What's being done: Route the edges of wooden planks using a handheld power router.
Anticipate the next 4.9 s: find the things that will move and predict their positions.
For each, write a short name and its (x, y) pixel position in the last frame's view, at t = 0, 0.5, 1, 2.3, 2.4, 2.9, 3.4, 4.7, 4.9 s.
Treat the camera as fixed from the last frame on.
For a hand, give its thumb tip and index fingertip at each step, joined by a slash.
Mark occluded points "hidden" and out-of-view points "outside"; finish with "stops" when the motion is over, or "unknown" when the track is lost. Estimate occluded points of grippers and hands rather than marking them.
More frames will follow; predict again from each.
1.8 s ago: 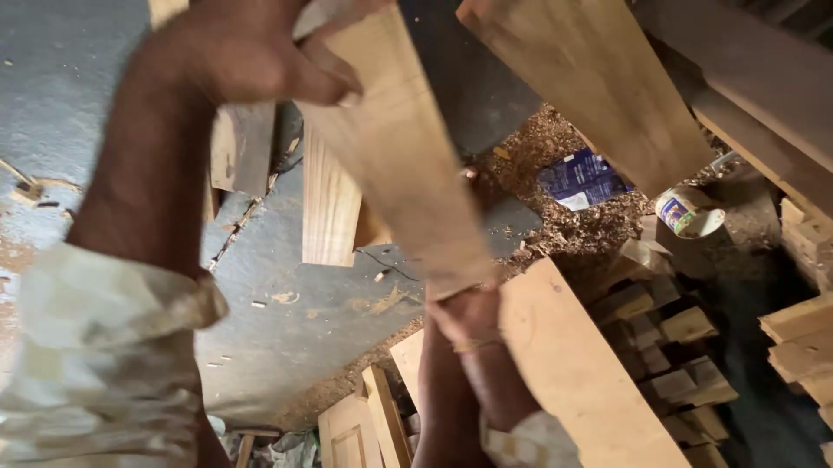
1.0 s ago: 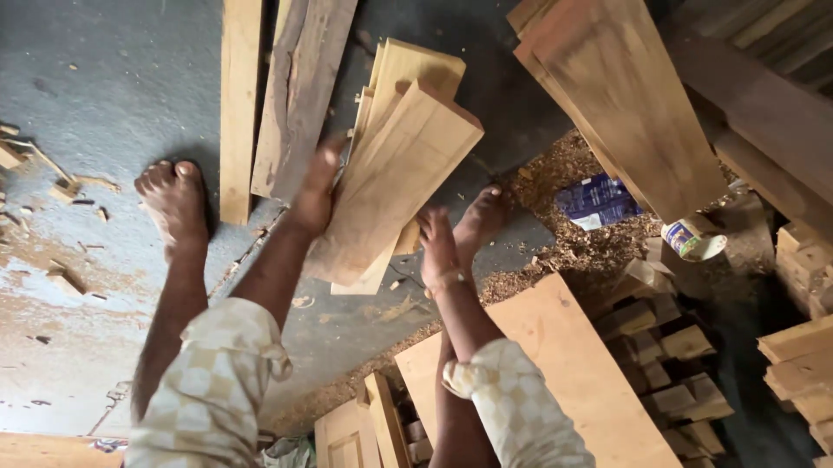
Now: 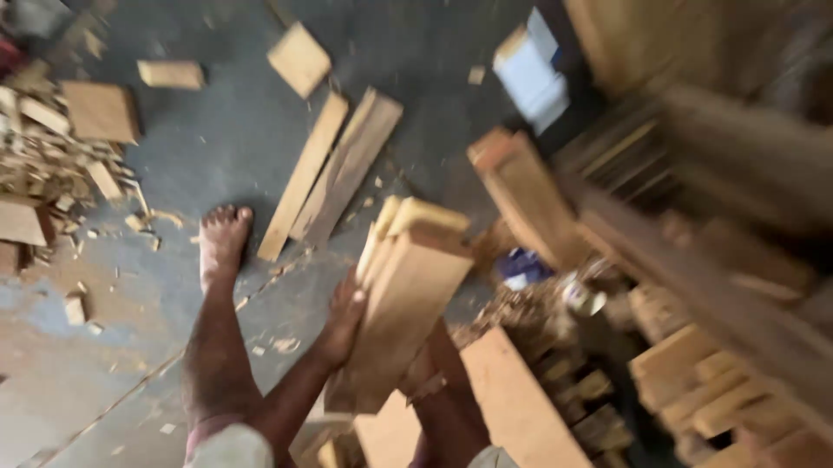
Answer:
brown wooden plank: (397, 322) (353, 409) (201, 457) (77, 446) (77, 446) (100, 390) outside outside (23, 467)
stack of wooden planks: (394, 312) (331, 422) outside (101, 427) (101, 427) (96, 392) (50, 458) outside outside
left hand: (361, 296)/(355, 268) (275, 459)/(317, 389) outside/(151, 465) outside outside outside/(17, 458) outside (95, 440)/(123, 408) (103, 430)/(133, 400)
right hand: (411, 318)/(360, 313) (351, 361)/(335, 392) (131, 450)/(178, 467) outside/(5, 398) (67, 355)/(114, 312) (206, 245)/(206, 259) (203, 242)/(221, 244) (150, 334)/(161, 324) (155, 319)/(172, 321)

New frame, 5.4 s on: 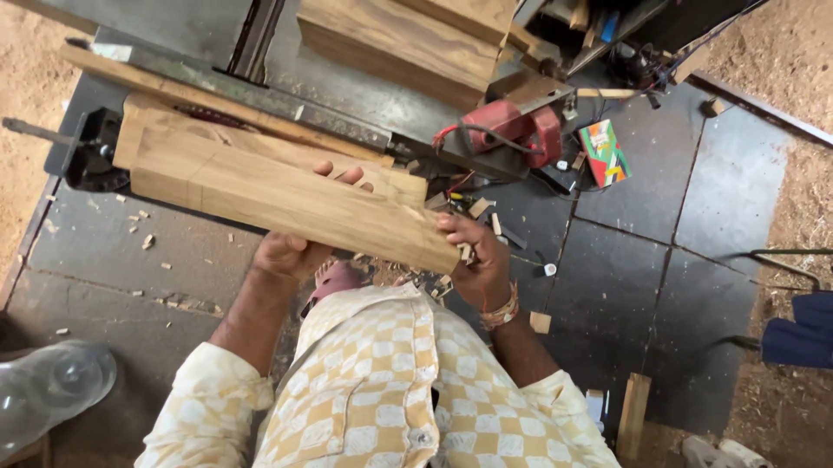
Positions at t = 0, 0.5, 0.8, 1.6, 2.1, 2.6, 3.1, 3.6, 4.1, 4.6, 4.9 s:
brown wooden plank: (297, 202) (392, 102) (449, 69) (419, 62) stops
knotted wooden plank: (260, 153) (260, 153) (311, 217) (360, 212) (346, 209) (346, 204) (432, 9) outside hidden hidden hidden
pale wooden plank: hidden (424, 242) (424, 242) (424, 242) (424, 242) (424, 242) (424, 242) (424, 242) (287, 218) (313, 215) (305, 211)
red handheld power router: (514, 130) (514, 130) (514, 130) (514, 130) (514, 130) (514, 130) (514, 130) (514, 130) (514, 130) (514, 130) (508, 158)
left hand: (302, 237)/(331, 168) (370, 163)/(370, 139) (341, 251)/(348, 177) (409, 271)/(427, 231) (259, 218)/(199, 191) (269, 201)/(233, 180) outside (323, 57)/(305, 14) (208, 192)/(142, 170) (330, 232)/(309, 155) (331, 239)/(333, 166)
right hand: (438, 252)/(453, 235) (479, 165)/(462, 166) (532, 93)/(528, 101) (468, 226)/(465, 223) (459, 216)/(466, 209) (460, 212)/(465, 209) (517, 65)/(524, 56) (501, 131)/(525, 110) (441, 243)/(448, 234) (546, 187)/(522, 194) (554, 144)/(542, 140)

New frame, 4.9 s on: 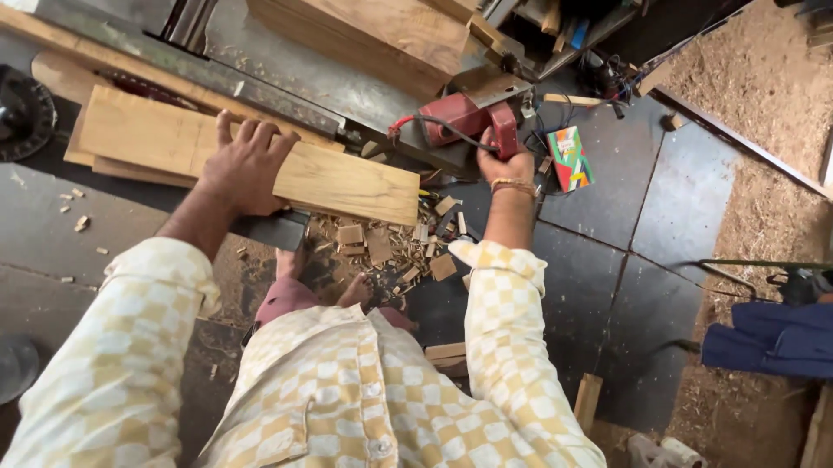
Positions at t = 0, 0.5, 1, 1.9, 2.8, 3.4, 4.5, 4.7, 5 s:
pale wooden plank: (254, 156) (238, 160) (228, 144) (209, 146) (193, 148) (191, 149) (200, 155) stops
red handheld power router: (471, 120) (550, 240) (373, 306) (310, 284) (301, 266) (312, 242) (356, 207) stops
left hand: (285, 209)/(292, 132) (298, 198)/(298, 121) (308, 176)/(308, 98) (307, 174)/(311, 99) (308, 176)/(309, 99) (311, 174)/(312, 98) (318, 178)/(317, 102) stops
right hand: (516, 133)/(505, 129) (611, 190)/(603, 199) (512, 239)/(517, 230) (482, 210)/(483, 207) (481, 200)/(482, 203) (485, 199)/(486, 195) (501, 181)/(505, 177) (504, 180)/(507, 174) (500, 173)/(505, 167)

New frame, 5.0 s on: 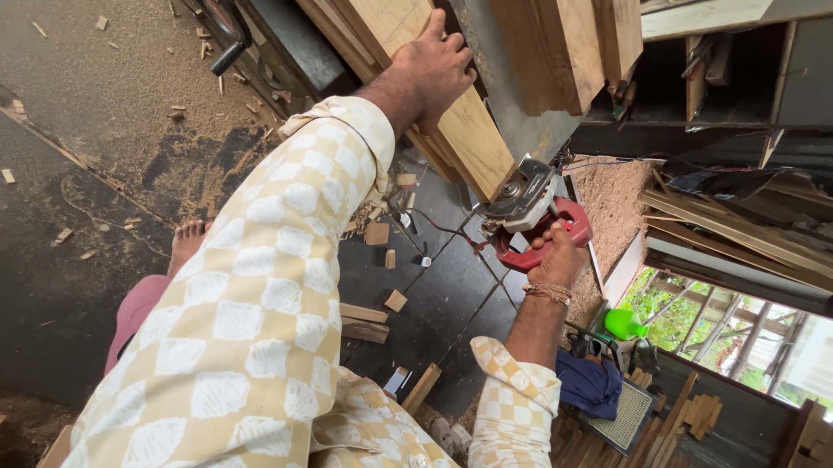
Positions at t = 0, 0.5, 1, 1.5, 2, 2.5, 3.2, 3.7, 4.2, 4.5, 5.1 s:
pale wooden plank: (429, 78) (422, 67) (403, 38) (555, 3) (373, 11) (353, 33) (434, 92) (436, 79) (434, 76) (429, 76) (425, 70)
red handheld power router: (534, 214) (537, 201) (530, 259) (506, 329) (508, 319) (514, 308) (493, 255) (502, 237) (502, 230) (505, 228) (503, 222)
left hand: (414, 134)/(462, 73) (407, 127)/(461, 66) (402, 112)/(456, 50) (508, 82)/outside outside/(354, 21) (322, 76)/outside (404, 125)/(450, 57) (407, 116)/(453, 48) stops
right hand: (555, 224)/(560, 221) (558, 211)/(561, 203) (555, 273)/(554, 270) (524, 340)/(522, 342) (527, 330)/(525, 332) (530, 316)/(532, 317) (514, 253)/(519, 244) (525, 236)/(523, 235) stops

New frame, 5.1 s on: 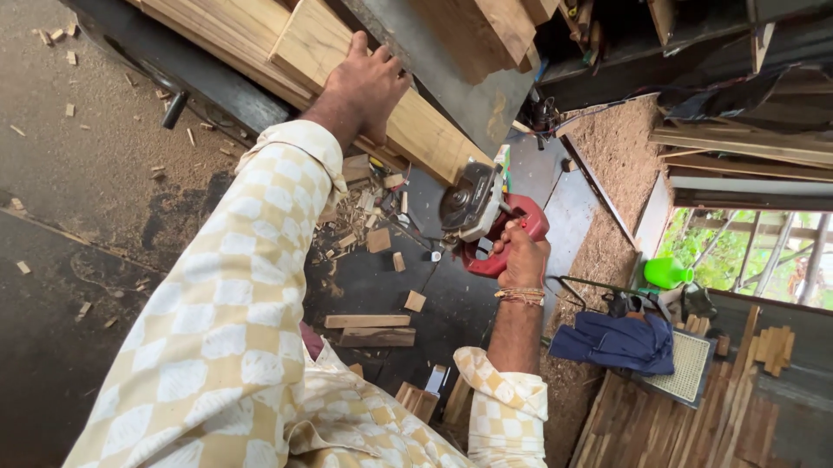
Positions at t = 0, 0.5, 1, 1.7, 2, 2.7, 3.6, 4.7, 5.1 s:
pale wooden plank: (380, 101) (367, 93) (354, 90) (353, 93) (352, 92) (355, 86) outside hidden hidden
striped wooden plank: (228, 29) (228, 29) (228, 29) (228, 29) (228, 29) (228, 29) (228, 29) (358, 112) (389, 126)
red handheld power router: (489, 217) (494, 210) (502, 200) (512, 190) (509, 185) (515, 193) (538, 311) (501, 274) (483, 258)
left hand: (374, 143)/(402, 75) (377, 139)/(402, 78) (383, 142)/(400, 84) (385, 146)/(400, 88) (379, 147)/(400, 87) (363, 142)/(392, 78) outside (335, 146)/(364, 74) (347, 147)/(372, 77)
right hand: (510, 222)/(511, 221) (513, 219)/(517, 216) (525, 210)/(529, 210) (533, 196)/(535, 197) (530, 194)/(534, 187) (542, 201)/(542, 200) (558, 320)/(556, 322) (528, 280)/(530, 272) (502, 252)/(504, 252)

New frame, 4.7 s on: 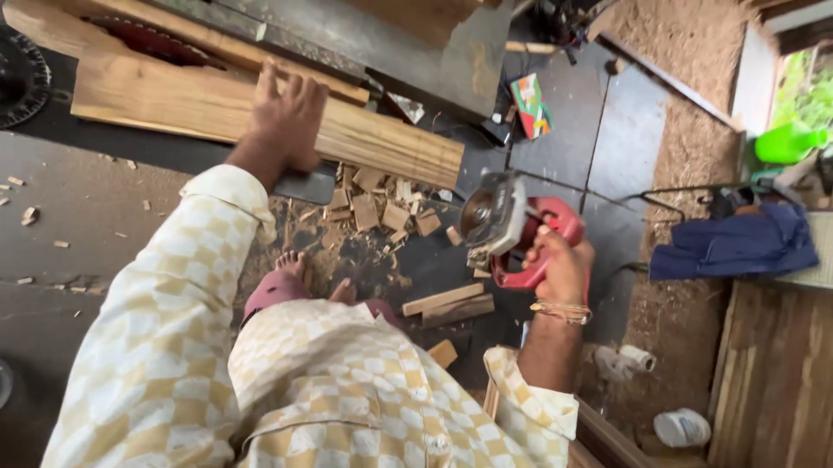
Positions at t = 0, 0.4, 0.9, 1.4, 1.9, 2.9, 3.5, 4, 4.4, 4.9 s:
striped wooden plank: (319, 127) (352, 129) (347, 124) (343, 125) (338, 122) (346, 132) (334, 134) (331, 144) (329, 158) (350, 51)
red handheld power router: (515, 231) (494, 220) (490, 209) (488, 205) (489, 195) (493, 176) (491, 168) (527, 191) (581, 257) (571, 285)
left hand: (319, 163)/(318, 87) (328, 161)/(326, 87) (327, 156)/(325, 84) (326, 155)/(323, 86) (328, 157)/(322, 86) (329, 153)/(323, 87) (326, 161)/(322, 91) (324, 171)/(329, 100) (354, 190)/(362, 147) (366, 98)/(402, 28)
right hand: (544, 229)/(547, 220) (512, 209)/(515, 207) (511, 202)/(513, 199) (508, 200)/(511, 196) (510, 193)/(511, 193) (515, 177)/(518, 178) (513, 166)/(517, 158) (554, 192)/(555, 193) (606, 263)/(608, 262) (598, 293)/(596, 297)

